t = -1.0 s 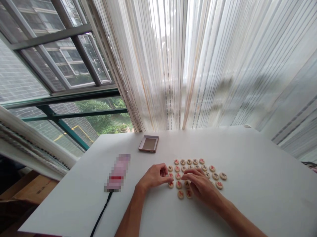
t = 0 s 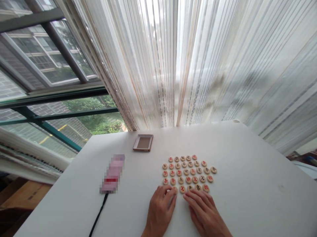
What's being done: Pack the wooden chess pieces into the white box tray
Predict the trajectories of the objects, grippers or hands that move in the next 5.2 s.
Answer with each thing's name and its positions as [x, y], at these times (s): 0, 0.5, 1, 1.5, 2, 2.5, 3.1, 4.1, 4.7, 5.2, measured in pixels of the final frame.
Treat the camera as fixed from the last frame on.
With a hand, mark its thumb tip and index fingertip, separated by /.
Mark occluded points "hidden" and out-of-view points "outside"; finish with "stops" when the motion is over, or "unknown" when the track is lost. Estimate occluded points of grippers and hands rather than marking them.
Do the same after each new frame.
white box tray: [144, 142] [144, 142] [144, 142] [144, 142] [144, 142] [144, 142] [150, 145] [167, 170] [139, 173] [143, 177]
dark-rimmed box lid: [143, 144] [143, 144] [143, 144] [143, 144] [143, 144] [143, 144] [150, 146] [183, 172] [178, 137] [176, 139]
left hand: [173, 197]/[178, 191] [172, 196]/[177, 191] [173, 195]/[176, 191] [167, 188]/[168, 189] [170, 189]/[170, 189] [148, 155]/[150, 151] [154, 158]/[158, 155] [165, 194]/[164, 195] [145, 190]/[150, 187] [148, 192]/[149, 188]
right hand: [195, 206]/[185, 196] [189, 206]/[180, 195] [195, 203]/[188, 193] [213, 200]/[207, 190] [211, 199]/[206, 187] [214, 197]/[209, 186] [215, 191]/[211, 182] [195, 173]/[188, 163] [183, 137]/[183, 136] [183, 145]/[181, 145]

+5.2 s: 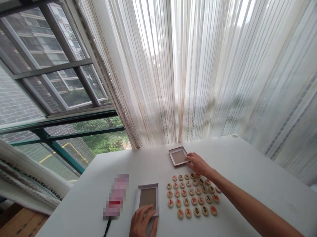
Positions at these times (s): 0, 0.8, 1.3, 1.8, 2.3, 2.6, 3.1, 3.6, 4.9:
white box tray: [148, 199] [148, 200] [152, 207] [153, 208] [153, 215] outside outside outside outside
left hand: [154, 216]/[155, 212] [148, 209]/[144, 197] [152, 225]/[145, 210] [144, 210]/[135, 198] [141, 199]/[142, 198] [152, 214]/[150, 209] outside/[154, 214] outside/[145, 225] [164, 175]/[165, 175]
right hand: [186, 163]/[184, 162] [190, 164]/[187, 160] [228, 193]/[224, 184] [223, 215]/[218, 207] [181, 235]/[174, 219] [183, 232]/[178, 208] [189, 233]/[183, 218] [212, 214]/[207, 206] [228, 188]/[227, 184]

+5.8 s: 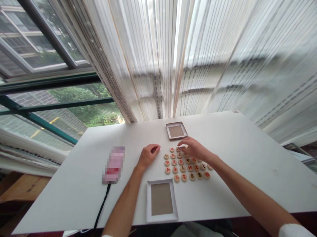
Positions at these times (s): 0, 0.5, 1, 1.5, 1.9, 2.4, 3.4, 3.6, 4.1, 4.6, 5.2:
white box tray: [161, 199] [161, 199] [161, 199] [161, 199] [161, 199] [164, 204] [194, 209] stops
round wooden chess piece with black character: [178, 149] [179, 148] [178, 148] [193, 155] [212, 177] [205, 179] [190, 193] [186, 195] [183, 193] [180, 192] [180, 193]
left hand: [159, 147]/[161, 148] [159, 147]/[161, 148] [159, 147]/[161, 147] [159, 146]/[160, 147] [152, 168]/[153, 158] [158, 231]/[153, 185] outside/[180, 194] outside/[179, 193] [185, 220]/[178, 190] [182, 213]/[178, 189] [182, 212]/[180, 191]
right hand: [180, 148]/[178, 148] [178, 147]/[177, 147] [177, 148]/[176, 147] [193, 157]/[191, 155] [213, 179]/[209, 173] [208, 183]/[203, 175] [193, 195]/[190, 191] [189, 197]/[185, 196] [185, 196]/[180, 193] [185, 196]/[181, 192] [185, 196]/[182, 195]

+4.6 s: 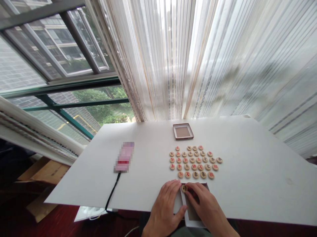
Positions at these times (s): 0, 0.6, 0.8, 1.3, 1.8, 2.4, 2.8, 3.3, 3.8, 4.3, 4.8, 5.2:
round wooden chess piece with black character: [184, 188] [184, 188] [184, 188] [184, 190] [191, 191] [188, 190] [188, 189] [187, 188] [184, 187] [182, 188] [184, 188] [186, 188]
left hand: [184, 207]/[182, 184] [184, 206]/[183, 185] [184, 204]/[183, 185] [181, 202]/[183, 184] [181, 202]/[182, 184] [189, 192]/[187, 187] [186, 191]/[188, 187] [180, 192]/[183, 188] [180, 193]/[183, 186] [180, 192]/[183, 185] [181, 192]/[183, 186] [181, 194]/[186, 188]
right hand: [188, 192]/[184, 188] [188, 192]/[186, 191] [188, 191]/[185, 191] [187, 194]/[182, 187] [193, 195]/[189, 189] [192, 194]/[186, 189] [193, 192]/[188, 190] [189, 190]/[188, 189] [187, 190]/[184, 191] [187, 190]/[183, 189] [188, 190]/[186, 191] [197, 190]/[193, 189]

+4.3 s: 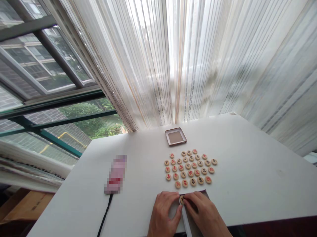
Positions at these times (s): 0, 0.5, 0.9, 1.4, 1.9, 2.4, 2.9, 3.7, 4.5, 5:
left hand: [179, 205]/[181, 197] [180, 206]/[182, 198] [180, 208]/[184, 199] [184, 215]/[187, 204] [183, 212]/[186, 202] [181, 209]/[186, 202] [177, 202]/[179, 195] [177, 202]/[179, 196] [183, 207]/[185, 195] [182, 203]/[185, 196]
right hand: [187, 201]/[183, 201] [187, 202]/[185, 203] [196, 200]/[192, 199] [206, 201]/[203, 195] [211, 197]/[206, 191] [221, 180]/[217, 174] [217, 174]/[212, 168] [196, 148]/[193, 148] [207, 179]/[202, 176] [207, 200]/[202, 197]

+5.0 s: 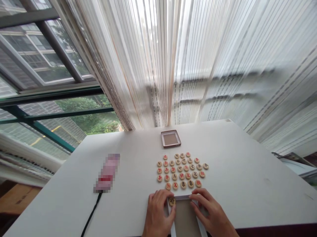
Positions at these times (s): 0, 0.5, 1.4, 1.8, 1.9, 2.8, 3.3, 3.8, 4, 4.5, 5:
left hand: [171, 205]/[174, 197] [171, 205]/[174, 197] [168, 197]/[169, 192] [157, 168]/[159, 166] [157, 163]/[158, 161] [153, 160]/[154, 159] [171, 204]/[173, 196] [171, 205]/[175, 201] [171, 205]/[175, 201] [171, 206]/[175, 201] [171, 207]/[173, 203]
right hand: [195, 203]/[190, 199] [194, 202]/[190, 200] [197, 201]/[193, 199] [183, 216]/[176, 211] [180, 214]/[172, 211] [203, 188]/[198, 183] [207, 190]/[203, 184] [195, 201]/[190, 196] stops

